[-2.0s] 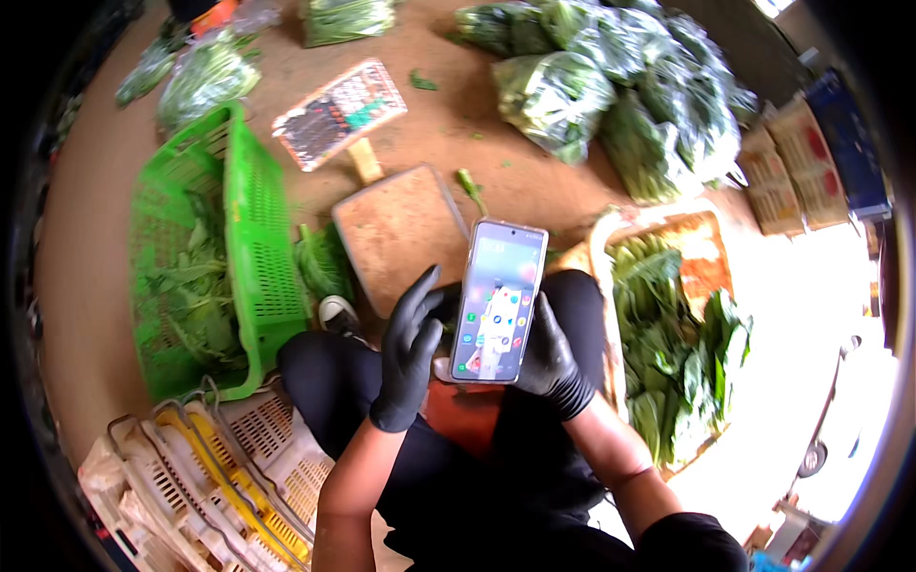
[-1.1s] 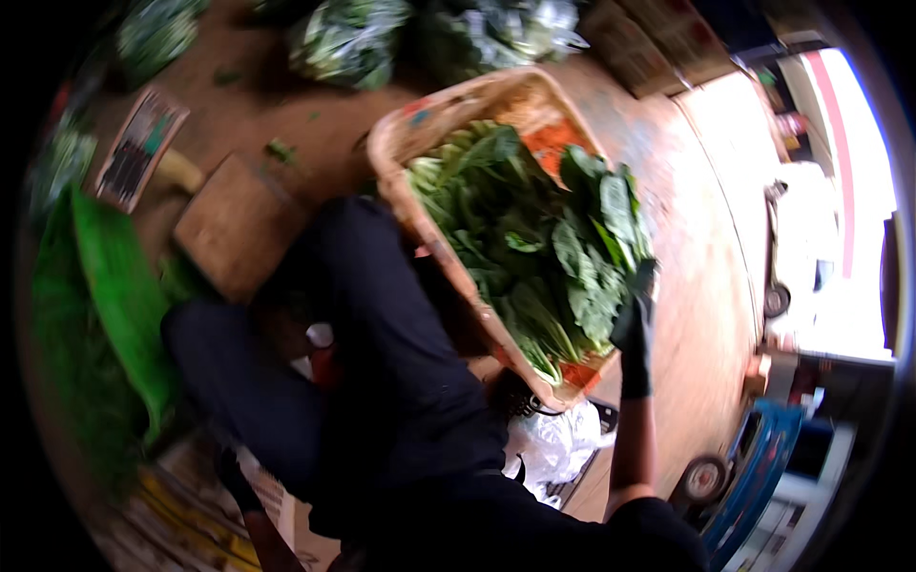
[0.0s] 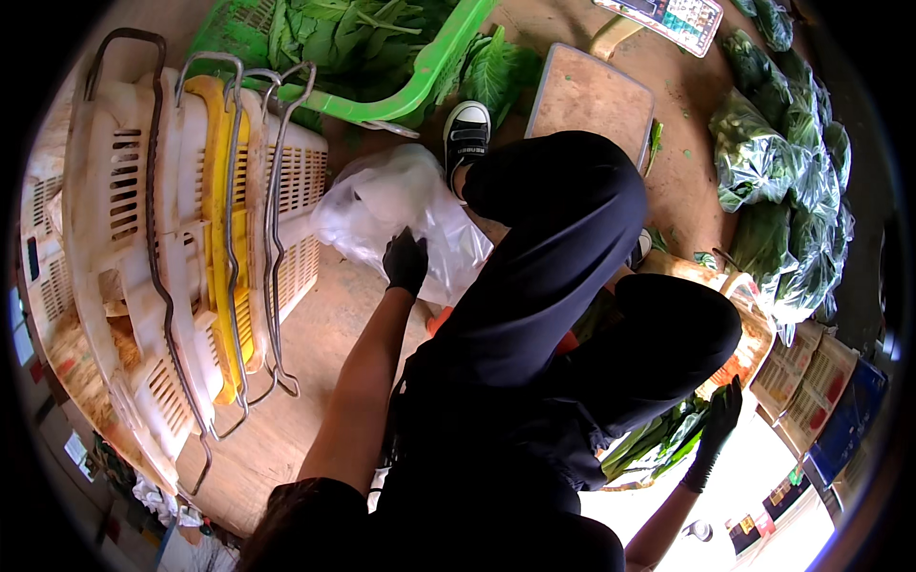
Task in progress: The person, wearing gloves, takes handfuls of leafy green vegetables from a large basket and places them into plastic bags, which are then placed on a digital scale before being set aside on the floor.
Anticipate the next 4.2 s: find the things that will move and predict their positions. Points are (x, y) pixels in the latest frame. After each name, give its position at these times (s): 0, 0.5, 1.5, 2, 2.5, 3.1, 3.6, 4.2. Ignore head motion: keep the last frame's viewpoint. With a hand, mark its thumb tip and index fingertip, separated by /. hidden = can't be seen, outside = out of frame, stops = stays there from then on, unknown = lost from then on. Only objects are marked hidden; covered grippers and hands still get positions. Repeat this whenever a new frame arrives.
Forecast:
clear plastic bag: (401, 217) (400, 236) (411, 277) (747, 341) (762, 383) (719, 323) (654, 288) (619, 286)
left hand: (423, 239)/(405, 228) (368, 250)/(352, 253) (422, 289)/(405, 250) (628, 321)/(650, 313) (704, 389)/(710, 329) (658, 276)/(649, 282) (383, 86)/(385, 68) (641, 180)/(633, 173)
right hand: (719, 398)/(732, 382) (704, 399)/(717, 379) (429, 431)/(407, 411) (736, 388)/(745, 334) (740, 409)/(744, 356) (735, 347)/(737, 327) (731, 369)/(726, 376) (714, 395)/(726, 364)

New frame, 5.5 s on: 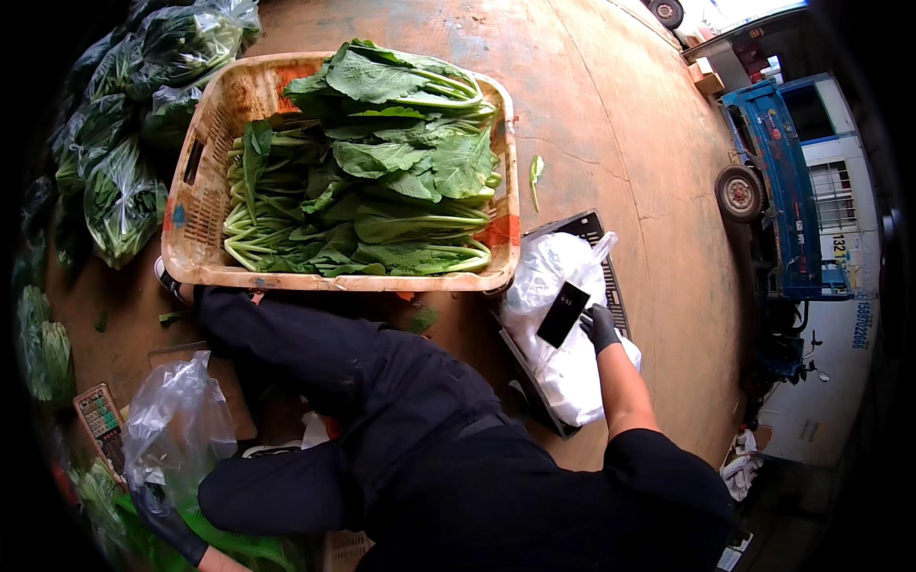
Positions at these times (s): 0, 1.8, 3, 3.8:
clear plastic bag: (178, 426) (186, 460) (197, 445) (225, 436)
bunch of leafy greens: (391, 82) (391, 82) (391, 82) (382, 99)
left hand: (150, 493)/(135, 483) (187, 529)/(177, 515) (195, 525)/(186, 510) (213, 528)/(205, 520)
right hand: (586, 307)/(584, 304) (493, 94)/(496, 81) (474, 100)/(465, 94) (470, 99)/(463, 100)

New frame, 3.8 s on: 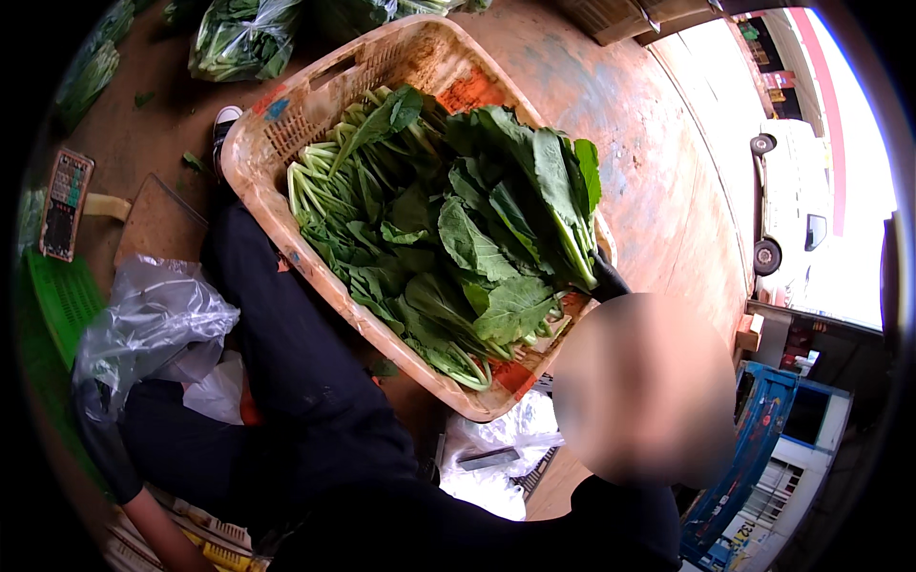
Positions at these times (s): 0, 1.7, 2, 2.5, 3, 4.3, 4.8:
clear plastic bag: (155, 326) (62, 274) hidden hidden hidden hidden hidden
bunch of leafy greens: (532, 189) hidden hidden hidden (145, 563) (115, 470) (142, 409)

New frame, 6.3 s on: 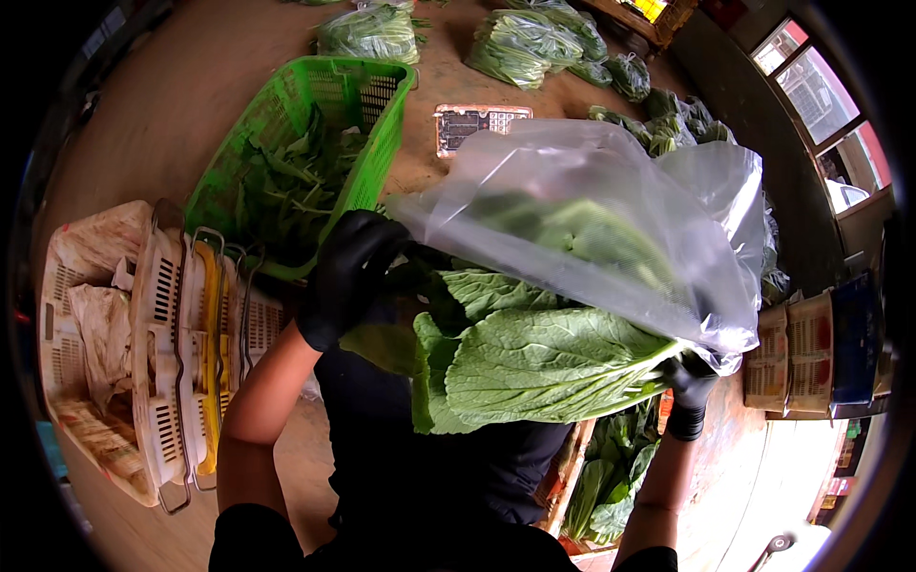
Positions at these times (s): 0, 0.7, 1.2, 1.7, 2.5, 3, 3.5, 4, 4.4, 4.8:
clear plastic bag: (594, 229) (565, 221) (527, 238) (497, 261) (455, 263) (474, 269) (455, 256) (473, 245) (469, 231) (465, 232)
bunch of leafy greens: (537, 329) (509, 324) (500, 263) (483, 336) (450, 271) (484, 277) (447, 262) (465, 244) (457, 235) (459, 236)
left hand: (396, 257)/(401, 230) (403, 296)/(401, 274) (381, 364)/(366, 365) (389, 276)/(399, 272) (408, 189)/(424, 200) (454, 197)/(463, 219) (405, 168)/(423, 179) (416, 181)/(417, 190) (478, 252)/(486, 232) (622, 536)/(642, 527)
right hand: (662, 360)/(686, 332) (626, 361)/(652, 321) (612, 302)/(635, 268) (573, 259)/(567, 256) (511, 281)/(504, 286) (450, 242)/(439, 242) (478, 266)/(479, 260) (548, 255)/(555, 232) (611, 474)/(620, 465) (587, 541)/(633, 534)

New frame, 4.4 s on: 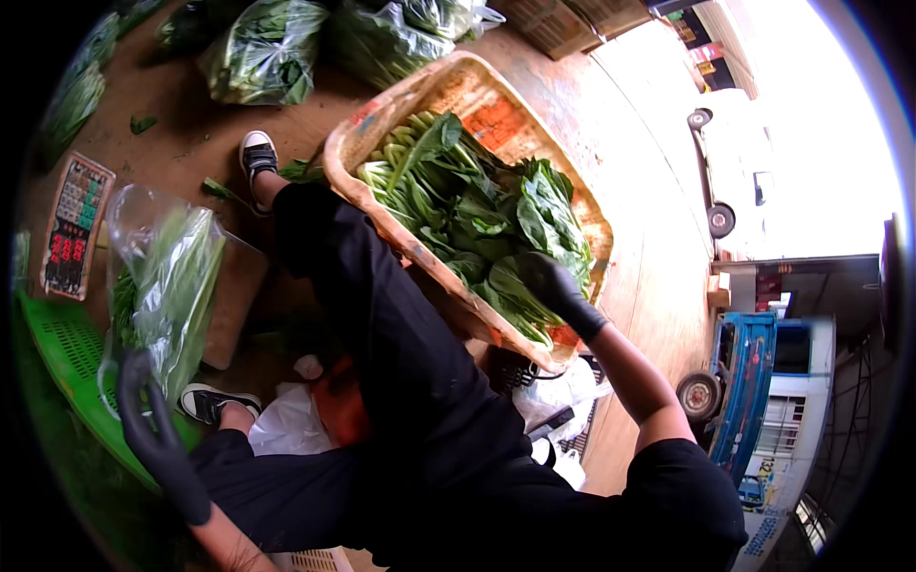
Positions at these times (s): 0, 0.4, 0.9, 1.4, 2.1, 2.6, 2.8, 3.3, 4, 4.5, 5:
single light green leaf: hidden hidden hidden (589, 247) (219, 455) hidden hidden hidden hidden hidden hidden
bunch of leafy greens: (551, 217) (551, 217) (551, 217) (551, 217) (551, 217) (551, 217) (551, 217) (537, 229) (539, 234) (561, 248) (559, 267)
left hand: (155, 386)/(135, 359) (614, 414)/(624, 373) (611, 384)/(619, 341) (448, 392)/(429, 362) (273, 456)/(252, 434) (149, 505)/(128, 490) (125, 471)/(104, 447) (125, 446)/(106, 418) (166, 445)/(145, 415) (165, 414)/(159, 381) (209, 407)/(198, 375)
right hand: (522, 276)/(520, 259) (573, 311)/(600, 268) (584, 284)/(583, 249) (590, 284)/(599, 282) (347, 469)/(313, 454) (583, 271)/(601, 246) (581, 282)/(597, 253) (574, 243)/(570, 258) (590, 252)/(582, 261) (610, 292)/(605, 281) (575, 336)/(581, 317)

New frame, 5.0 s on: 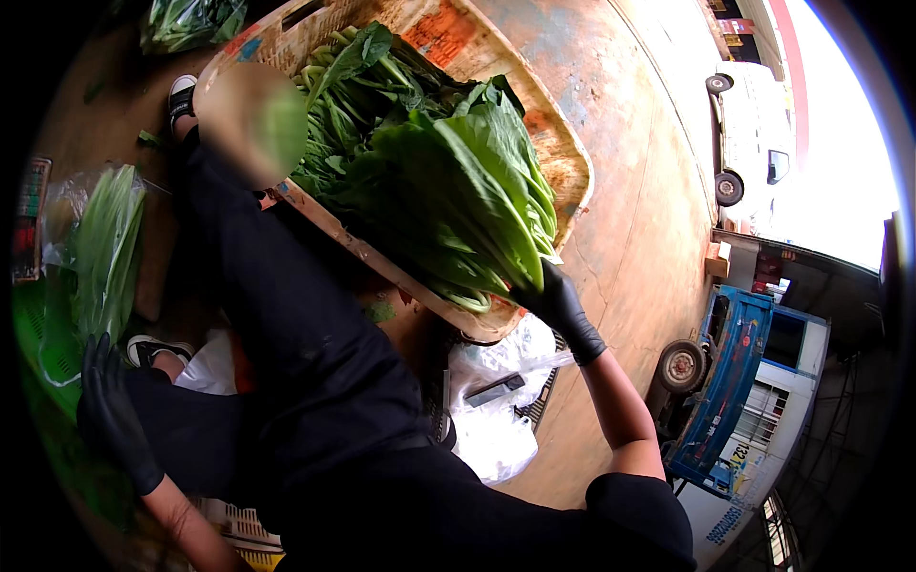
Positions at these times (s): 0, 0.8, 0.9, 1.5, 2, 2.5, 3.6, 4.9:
clear plastic bag: (93, 265) (93, 265) (93, 265) (93, 265) (93, 265) (93, 265) (88, 254) (80, 240)
bunch of leafy greens: (465, 197) (458, 183) (450, 184) (468, 196) (377, 300) (331, 248) hidden (79, 315)
left hand: (101, 375)/(95, 344) (116, 373)/(112, 341) (116, 371)/(112, 341) (173, 353)/(186, 319) (418, 340)/(422, 319) (434, 369)/(423, 333) (90, 159)/(86, 146) (55, 386)/(57, 370)
right hand: (512, 290)/(523, 265) (516, 263)/(541, 202) (511, 263)/(537, 204) (616, 241)/(602, 231) (453, 392)/(453, 363) (441, 370)/(469, 325) (218, 54)/(194, 63) (125, 231)/(95, 254)

